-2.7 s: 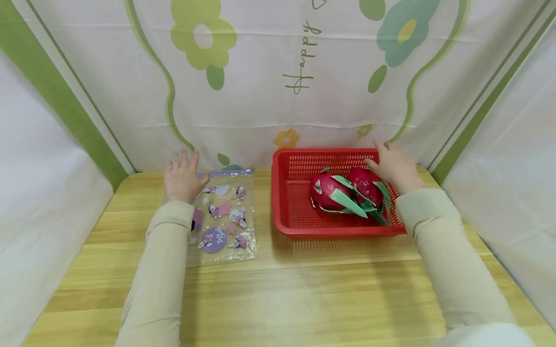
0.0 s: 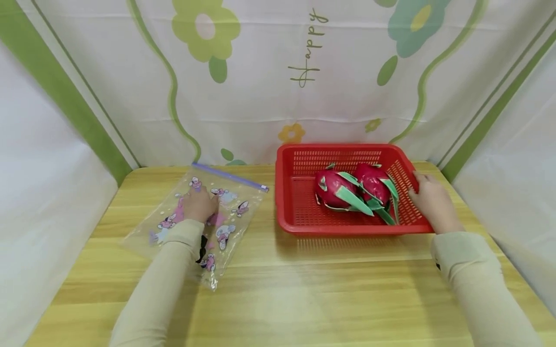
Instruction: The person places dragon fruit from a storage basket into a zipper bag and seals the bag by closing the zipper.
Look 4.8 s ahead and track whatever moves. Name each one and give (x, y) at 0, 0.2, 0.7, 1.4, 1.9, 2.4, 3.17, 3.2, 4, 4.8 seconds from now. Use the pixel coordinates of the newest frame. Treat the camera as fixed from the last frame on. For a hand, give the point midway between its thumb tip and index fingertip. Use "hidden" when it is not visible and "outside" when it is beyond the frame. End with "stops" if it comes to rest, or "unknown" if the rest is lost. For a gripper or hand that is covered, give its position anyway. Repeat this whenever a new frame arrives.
clear cartoon-print zipper bag: (200, 220) (200, 219) (192, 215) (189, 214) (189, 211) (195, 204) (194, 205) (194, 205) (192, 204) (185, 202)
left hand: (210, 196) (211, 200) (214, 205) (228, 202) (232, 205) (236, 198) (250, 210) (251, 210) (240, 215) (229, 213)

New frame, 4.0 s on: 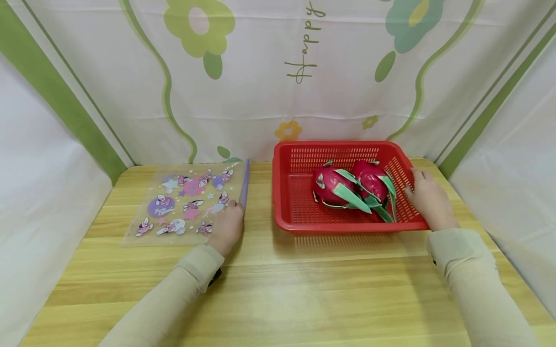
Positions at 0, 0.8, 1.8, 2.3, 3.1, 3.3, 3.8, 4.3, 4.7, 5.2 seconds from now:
clear cartoon-print zipper bag: (188, 203) (180, 201) (179, 197) (183, 197) (187, 198) (188, 198) (188, 198) (190, 196) (193, 192) (190, 191)
left hand: (237, 214) (226, 212) (220, 198) (224, 198) (230, 199) (231, 198) (231, 198) (231, 197) stops
right hand: (414, 178) (413, 178) (404, 172) (349, 182) (341, 190) (341, 190) (341, 189) stops

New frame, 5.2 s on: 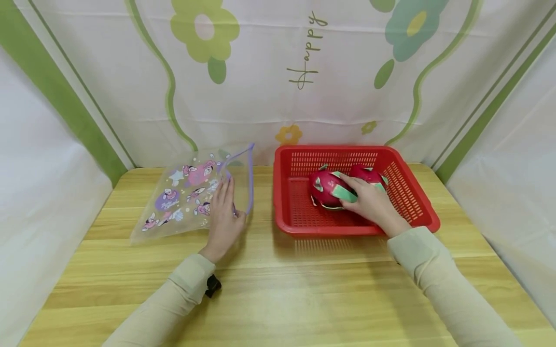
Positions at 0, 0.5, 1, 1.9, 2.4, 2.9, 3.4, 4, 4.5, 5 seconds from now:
clear cartoon-print zipper bag: (193, 193) (191, 193) (194, 193) (195, 192) (194, 189) (200, 193) (204, 192) (203, 185) (204, 187) (197, 185)
red dragon fruit with green leaves: (330, 189) (332, 189) (337, 184) (324, 184) (307, 169) (282, 171) (269, 175) (267, 173) stops
left hand: (232, 195) (234, 198) (237, 197) (238, 196) (237, 195) (239, 195) (241, 187) (245, 186) (245, 183) (243, 176)
right hand: (341, 187) (344, 187) (353, 184) (343, 184) (331, 171) (305, 172) (294, 173) (289, 171) (286, 169) (279, 170)

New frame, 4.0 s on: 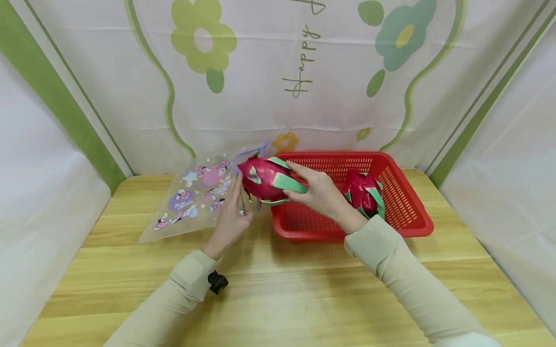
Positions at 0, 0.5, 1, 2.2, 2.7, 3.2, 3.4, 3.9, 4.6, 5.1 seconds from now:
clear cartoon-print zipper bag: (202, 193) (204, 195) (197, 193) (190, 205) stops
red dragon fruit with green leaves: (265, 179) (263, 179) (261, 179) (250, 190) (244, 194) (243, 205) (244, 204) (242, 203) (236, 201) (233, 202)
left hand: (244, 193) (243, 189) (242, 183) (234, 187) (231, 192) (232, 192) (232, 189) (233, 186) (228, 181) (229, 182)
right hand: (286, 178) (283, 176) (276, 177) (258, 191) (251, 193) (252, 201) (261, 201) (258, 207) (251, 196) (250, 203)

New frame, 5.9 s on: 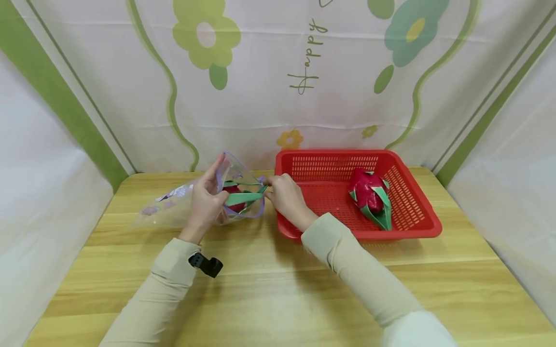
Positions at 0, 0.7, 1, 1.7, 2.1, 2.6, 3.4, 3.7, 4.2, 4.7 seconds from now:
red dragon fruit with green leaves: (370, 193) (370, 193) (367, 188) (367, 190) (365, 189) (364, 185) (362, 185) (361, 186) (354, 173) (339, 163)
right hand: (262, 190) (334, 176) (365, 183) (370, 192) (369, 191) (368, 187) (368, 186) (368, 186) (364, 177) (349, 168)

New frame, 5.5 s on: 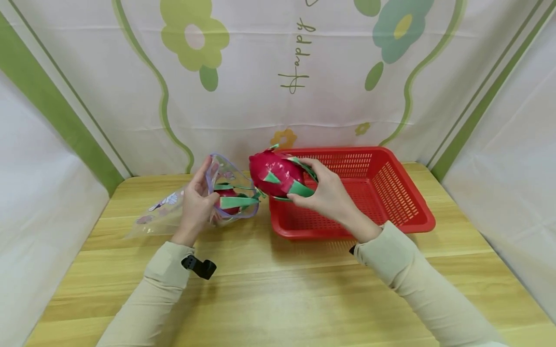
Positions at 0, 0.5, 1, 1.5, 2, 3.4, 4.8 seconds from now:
red dragon fruit with green leaves: (277, 175) (257, 188) (245, 195) (243, 197) (243, 195) (241, 193) (238, 195)
left hand: (211, 176) (213, 177) (214, 179) (218, 179) (218, 178) (223, 176) (220, 174)
right hand: (293, 179) (274, 194) (260, 202) (252, 204) (253, 199) (255, 196) (250, 198)

